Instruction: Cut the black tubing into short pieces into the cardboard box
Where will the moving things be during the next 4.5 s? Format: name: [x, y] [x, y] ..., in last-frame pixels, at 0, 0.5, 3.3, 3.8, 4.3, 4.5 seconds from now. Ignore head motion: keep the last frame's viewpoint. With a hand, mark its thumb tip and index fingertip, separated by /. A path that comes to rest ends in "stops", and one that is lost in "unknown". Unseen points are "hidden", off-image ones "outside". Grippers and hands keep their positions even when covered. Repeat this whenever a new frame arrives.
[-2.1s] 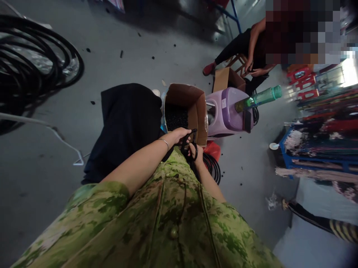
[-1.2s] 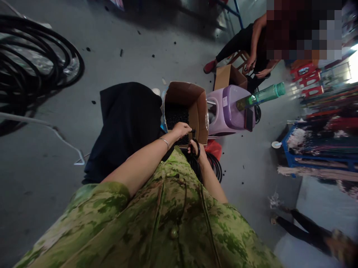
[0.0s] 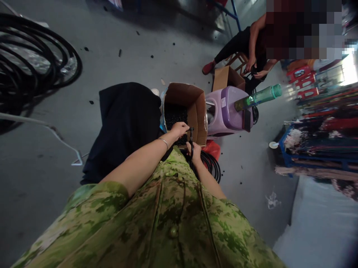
black scissors: [191, 142] [191, 142] hidden [293, 196] [256, 155] [229, 139]
black corrugated tubing bundle: [183, 138] [183, 138] [205, 137] [254, 188] [234, 143] [203, 128]
left hand: [189, 128]/[189, 130] [189, 127]/[189, 129] [181, 111]/[179, 116] [191, 130]/[189, 131] [198, 131]/[195, 133] [204, 124]/[205, 137]

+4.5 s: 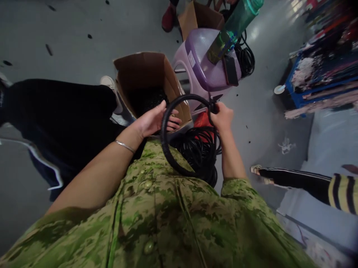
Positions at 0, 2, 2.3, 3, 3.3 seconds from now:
black scissors: [213, 104] [199, 157] [195, 157] [216, 151] [228, 145]
black corrugated tubing bundle: [179, 103] [165, 81] [163, 79] [194, 128] [199, 136]
left hand: [168, 98]/[179, 114] [126, 81]/[138, 84] [124, 82]/[131, 83] [170, 111]/[170, 110] [173, 129]/[170, 128]
right hand: [209, 107]/[212, 106] [195, 156]/[196, 157] [190, 156]/[192, 155] [213, 154]/[215, 156] [223, 149]/[226, 150]

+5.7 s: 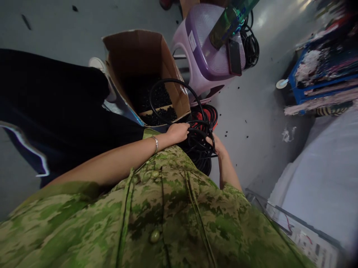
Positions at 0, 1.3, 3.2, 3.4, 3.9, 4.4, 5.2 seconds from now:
black scissors: hidden [214, 149] hidden [226, 155] hidden hidden [216, 155]
black corrugated tubing bundle: [197, 132] [198, 134] [197, 110] [208, 127] [184, 130] [192, 127] [188, 133]
left hand: [188, 132]/[187, 131] [191, 139]/[190, 142] [155, 81]/[155, 79] [188, 115]/[189, 117] unknown

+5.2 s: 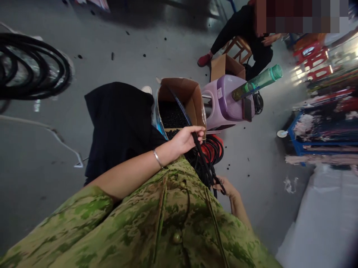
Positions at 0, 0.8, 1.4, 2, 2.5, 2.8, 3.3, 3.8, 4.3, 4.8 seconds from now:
black scissors: [220, 185] [207, 162] [200, 128] [194, 141] [192, 139] stops
black corrugated tubing bundle: [201, 156] [195, 150] [189, 143] [183, 135] [184, 136] [184, 136] [183, 137] stops
left hand: [201, 129]/[200, 129] [186, 140]/[188, 137] [191, 128]/[190, 131] [184, 123]/[186, 125] [186, 126]/[188, 128] [186, 127]/[189, 128] [184, 127]/[186, 130] [182, 125]/[185, 129] [183, 125]/[185, 125] [185, 127]/[186, 128]
right hand: [213, 189]/[217, 187] [201, 160]/[205, 161] [192, 125]/[197, 127] [189, 143]/[191, 143] [187, 142]/[188, 143] [187, 142]/[187, 144] [185, 139]/[187, 145] [184, 140]/[187, 145] [185, 139]/[187, 144] [184, 134]/[185, 142]

